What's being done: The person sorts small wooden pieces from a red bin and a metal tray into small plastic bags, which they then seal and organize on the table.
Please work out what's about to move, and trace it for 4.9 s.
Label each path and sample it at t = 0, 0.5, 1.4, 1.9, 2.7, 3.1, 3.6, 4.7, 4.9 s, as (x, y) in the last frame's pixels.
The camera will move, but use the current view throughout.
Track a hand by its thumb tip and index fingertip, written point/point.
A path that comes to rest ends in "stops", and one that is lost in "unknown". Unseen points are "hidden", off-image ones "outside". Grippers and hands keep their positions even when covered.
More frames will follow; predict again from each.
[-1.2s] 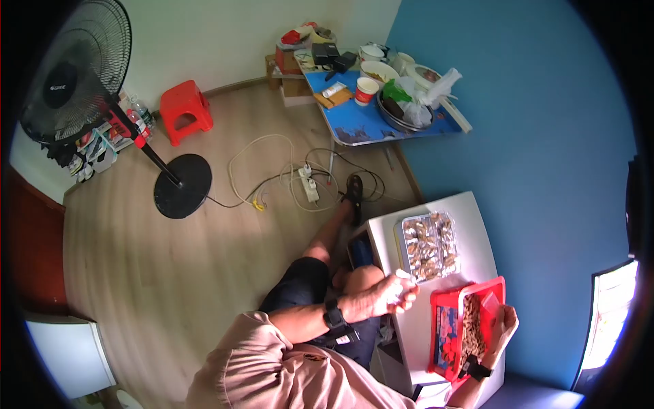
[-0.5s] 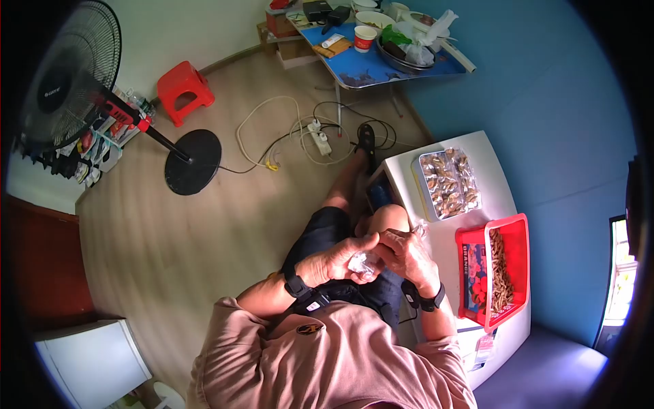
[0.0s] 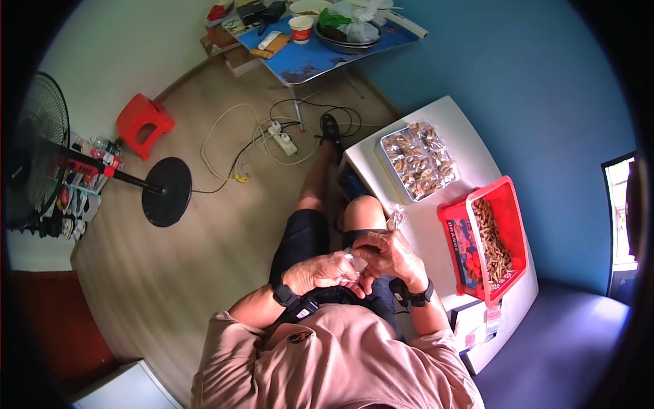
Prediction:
bunch of empty plastic bags: (354, 267) (347, 241) (335, 235) (333, 254) (347, 264) (342, 254) (368, 246) (483, 224) (467, 226)
small clear bag for wooden pieces: (396, 218) (397, 214) (374, 238) (365, 252) (367, 267) (368, 264) (392, 257) (507, 207) (503, 204)
left hand: (360, 278)/(374, 278) (358, 248)/(350, 245) (360, 240)/(359, 238) (354, 259)/(350, 263) (371, 277)/(362, 277) (365, 261)/(362, 263) (386, 262)/(382, 254) (494, 230)/(495, 227) (478, 228)/(479, 230)
right hand: (361, 252)/(360, 245) (395, 239)/(398, 212) (372, 245)/(371, 233) (363, 259)/(361, 245) (370, 266)/(365, 272) (369, 268)/(367, 271) (403, 254)/(393, 251) (516, 204)/(517, 207) (510, 202)/(511, 201)

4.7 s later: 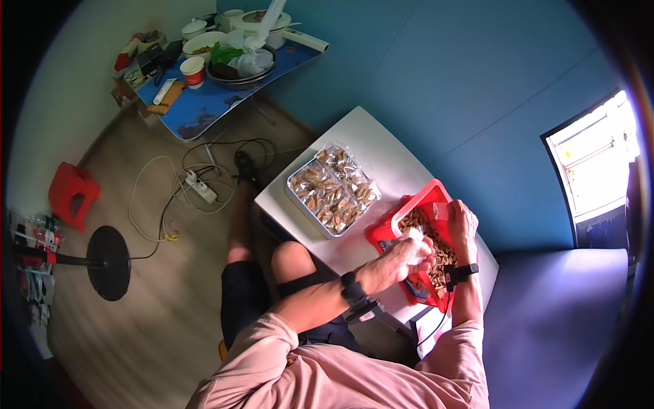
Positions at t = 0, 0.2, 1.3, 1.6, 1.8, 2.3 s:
bunch of empty plastic bags: (414, 245) (396, 253) (315, 342) (314, 346) (309, 346) (294, 311)
small clear bag for wooden pieces: (440, 212) (435, 210) (328, 331) (317, 332) (311, 331) hidden
left hand: (428, 248)/(428, 244) (409, 253)/(410, 253) (329, 344)/(342, 345) (327, 350)/(337, 350) (325, 348)/(333, 351) (300, 321)/(303, 315)
right hand: (450, 207)/(452, 208) (442, 206)/(444, 204) (329, 323)/(326, 306) (328, 336)/(320, 319) (321, 336)/(314, 320) (335, 260)/(333, 249)

